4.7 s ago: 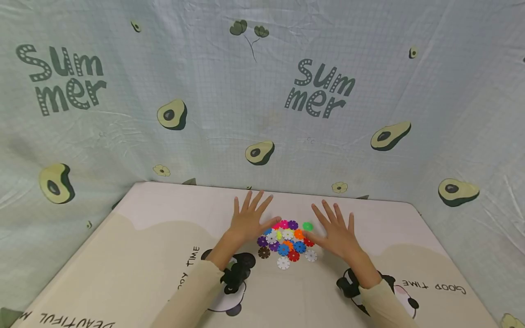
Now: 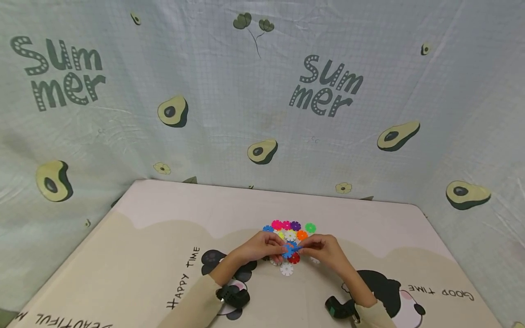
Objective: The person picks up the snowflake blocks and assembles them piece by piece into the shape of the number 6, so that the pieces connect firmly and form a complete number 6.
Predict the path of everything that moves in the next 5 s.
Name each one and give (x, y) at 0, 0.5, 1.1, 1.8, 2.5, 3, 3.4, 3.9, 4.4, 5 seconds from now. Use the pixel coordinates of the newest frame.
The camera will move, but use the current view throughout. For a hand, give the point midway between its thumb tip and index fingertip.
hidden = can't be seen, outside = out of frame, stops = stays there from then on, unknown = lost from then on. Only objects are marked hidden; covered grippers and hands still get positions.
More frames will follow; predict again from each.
red snowflake block: (294, 259) (294, 259) (294, 259) (294, 259) (294, 259) (294, 259) (294, 259) (295, 257) (297, 252) (301, 244)
right hand: (296, 249) (294, 249) (290, 249) (290, 253) (287, 254) (291, 252) (290, 258) (292, 258) (293, 247) (297, 239)

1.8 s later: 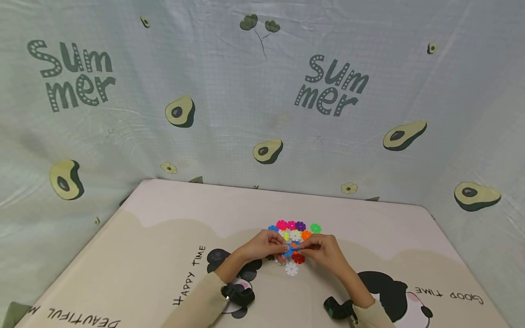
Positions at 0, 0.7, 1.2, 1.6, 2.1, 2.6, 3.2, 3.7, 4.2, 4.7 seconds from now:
red snowflake block: (299, 258) (299, 258) (299, 258) (299, 258) (300, 255) (303, 250) (307, 242) (307, 244) stops
right hand: (296, 251) (293, 252) (297, 250) (296, 256) (298, 256) (299, 245) (303, 237) stops

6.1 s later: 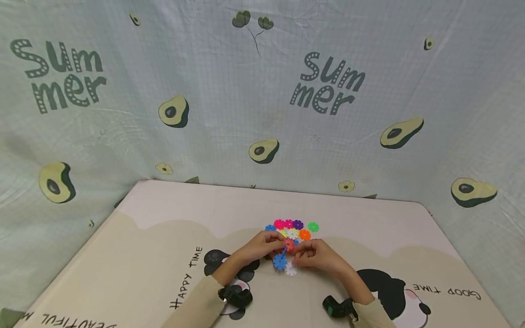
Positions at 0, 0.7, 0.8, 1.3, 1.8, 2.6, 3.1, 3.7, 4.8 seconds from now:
white snowflake block: (291, 269) (293, 268) (293, 267) (296, 260) (301, 248) (298, 250) (296, 249) (297, 245) (297, 241)
right hand: (290, 259) (289, 267) (290, 266) (294, 258) (299, 247) (296, 249) (295, 250) (296, 246) (303, 246)

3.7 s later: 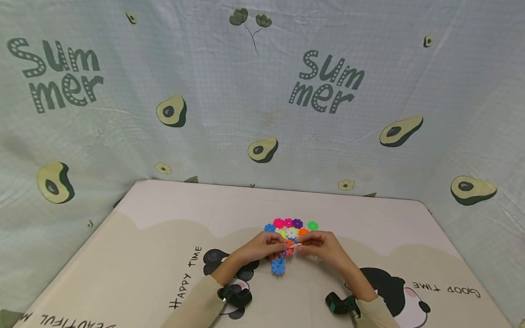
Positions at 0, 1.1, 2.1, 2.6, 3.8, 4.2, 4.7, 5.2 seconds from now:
right hand: (295, 246) (302, 246) (302, 243) (303, 238) (302, 239) (300, 241) (298, 242) (299, 237)

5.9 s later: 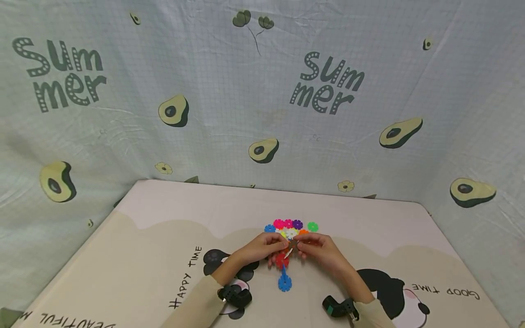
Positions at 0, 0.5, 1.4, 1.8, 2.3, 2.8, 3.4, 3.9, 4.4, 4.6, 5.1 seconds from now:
white snowflake block: (321, 255) (321, 255) (321, 255) (321, 255) (321, 254) (318, 253) (317, 254) (317, 251) (309, 245) (307, 244) (302, 247)
right hand: (293, 243) (291, 244) (310, 242) (316, 251) (318, 254) (316, 252) (313, 253) (312, 251) (309, 246) (307, 245) (300, 248)

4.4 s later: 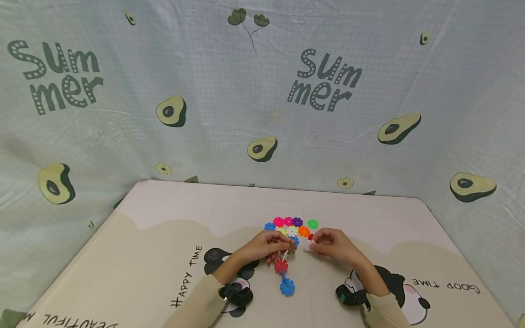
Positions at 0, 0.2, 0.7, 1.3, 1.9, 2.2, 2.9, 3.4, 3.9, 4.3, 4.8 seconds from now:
white snowflake block: (308, 244) (306, 243) (301, 247) (297, 249) stops
right hand: (308, 245) (306, 244) (298, 247) (295, 250) (294, 250) (298, 246) (310, 239) (311, 239) (311, 237) (306, 236) (304, 238)

